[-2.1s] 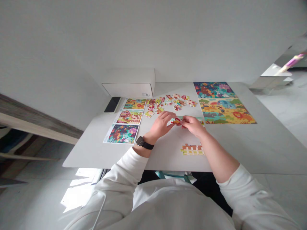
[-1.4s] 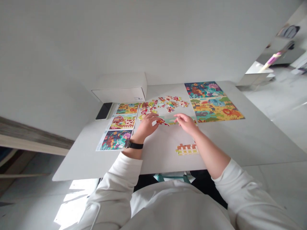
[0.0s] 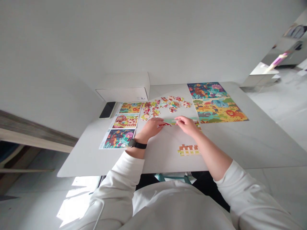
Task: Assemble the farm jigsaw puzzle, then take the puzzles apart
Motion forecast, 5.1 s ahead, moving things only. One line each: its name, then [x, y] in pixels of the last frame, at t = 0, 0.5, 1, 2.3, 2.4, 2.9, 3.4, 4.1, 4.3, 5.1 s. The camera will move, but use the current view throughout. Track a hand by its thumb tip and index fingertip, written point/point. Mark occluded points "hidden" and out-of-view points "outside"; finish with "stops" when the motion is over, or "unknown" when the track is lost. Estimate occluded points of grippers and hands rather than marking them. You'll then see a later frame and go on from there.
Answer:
red and green puzzle piece: hidden hidden hidden [158, 102] [157, 105] [161, 120] [168, 122] [160, 116] [154, 120] [153, 123]
left hand: [162, 125]/[166, 124] [163, 126]/[167, 124] [163, 125]/[166, 125] [160, 105]/[162, 102] [161, 107]/[161, 102] [168, 122]/[164, 119] [171, 126]/[170, 119] [159, 121]/[159, 114] [155, 122]/[156, 119] [155, 126]/[157, 124]

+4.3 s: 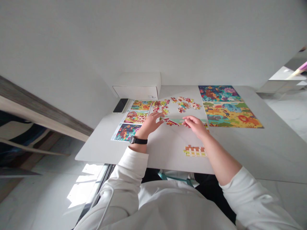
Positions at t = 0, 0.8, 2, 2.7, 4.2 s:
left hand: [164, 121]/[165, 117] [163, 124]/[166, 122] [162, 123]/[167, 123] [163, 120]/[169, 119] [151, 118]/[151, 112]
right hand: [184, 119]/[183, 120] [184, 120]/[182, 121] [198, 127]/[195, 122] [197, 123]/[195, 120] [207, 109]/[200, 125]

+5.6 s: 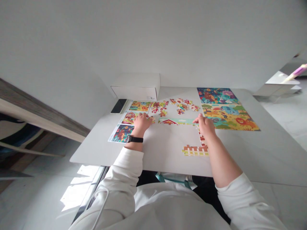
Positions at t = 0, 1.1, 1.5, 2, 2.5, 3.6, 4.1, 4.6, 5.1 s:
red barn window puzzle piece: [155, 109] [154, 108] [165, 109] [170, 120] [171, 123] [168, 126] [166, 129] [163, 125] [162, 126]
left hand: [152, 119]/[148, 118] [153, 112]/[154, 109] [165, 112]/[161, 113] [170, 124]/[167, 124] [171, 124]/[167, 124] [170, 124]/[167, 127] [153, 120]/[154, 116] [156, 122]/[158, 119] [158, 125]/[160, 122]
right hand: [199, 113]/[193, 124] [197, 114]/[191, 124] [189, 120]/[187, 125] [172, 124]/[173, 124] [174, 127]/[176, 128] [173, 130]/[168, 127] [169, 132]/[166, 128] [165, 127]/[163, 124] [163, 129]/[161, 126]

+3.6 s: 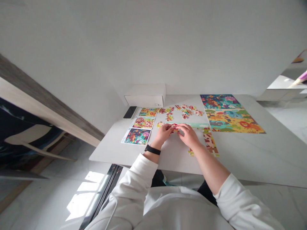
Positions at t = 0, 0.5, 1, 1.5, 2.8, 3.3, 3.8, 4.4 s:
yellow-green puzzle piece: [160, 125] hidden hidden hidden hidden [160, 125] [160, 124] [170, 125]
red barn window puzzle piece: [175, 128] [172, 132] [169, 128] stops
left hand: [176, 126]/[174, 130] [160, 124]/[161, 120] [163, 126]/[165, 123] [165, 128]/[167, 126] [163, 127]/[164, 121] [158, 128]/[159, 120] [158, 123]/[157, 117] [168, 123]/[164, 118]
right hand: [179, 133]/[174, 129] [175, 134]/[173, 131] [171, 130]/[169, 127] [169, 132]/[168, 129] [171, 132]/[168, 130] [174, 132]/[169, 131] [178, 126]/[174, 125] [172, 127]/[172, 127]

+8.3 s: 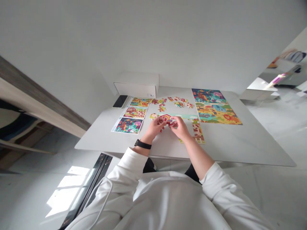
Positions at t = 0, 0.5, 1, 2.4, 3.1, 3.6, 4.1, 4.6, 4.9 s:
red barn door puzzle piece: [169, 122] [169, 123] [168, 122] [160, 125] [160, 126] [160, 125] [160, 124] [160, 123] [161, 121]
left hand: [169, 122]/[164, 122] [169, 122]/[164, 123] [166, 120]/[163, 123] [158, 128]/[160, 123] [159, 128]/[161, 126] [160, 127]/[162, 126] [160, 126]/[163, 126] [161, 124]/[164, 124] [160, 120]/[162, 118]
right hand: [169, 125]/[171, 119] [171, 124]/[172, 121] [170, 125]/[171, 120] [161, 128]/[159, 126] [162, 127]/[159, 127] [168, 124]/[165, 122] [194, 143]/[191, 136] [193, 139]/[190, 132] [193, 136]/[190, 130]

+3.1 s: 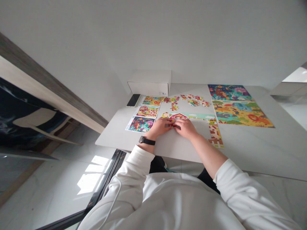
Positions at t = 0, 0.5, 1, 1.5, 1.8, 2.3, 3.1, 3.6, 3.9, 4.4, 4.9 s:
yellow-green puzzle piece: [166, 115] [166, 115] [166, 115] [166, 115] [166, 115] [166, 115] [164, 115] [178, 116] [181, 119] stops
left hand: [172, 128]/[174, 126] [172, 127]/[175, 126] [172, 126]/[175, 126] [173, 123]/[176, 124] [172, 119]/[175, 117] [163, 116]/[163, 112] [163, 117]/[161, 114] [176, 112]/[172, 114] [179, 117]/[175, 115] [179, 116]/[176, 119] [181, 117]/[176, 118]
right hand: [175, 127]/[172, 127] [182, 124]/[178, 122] [210, 146]/[207, 138] [208, 141]/[205, 133] [209, 138]/[206, 131] [199, 117]/[196, 117] [200, 119]/[197, 119] [191, 116]/[190, 115] [183, 122]/[185, 126] stops

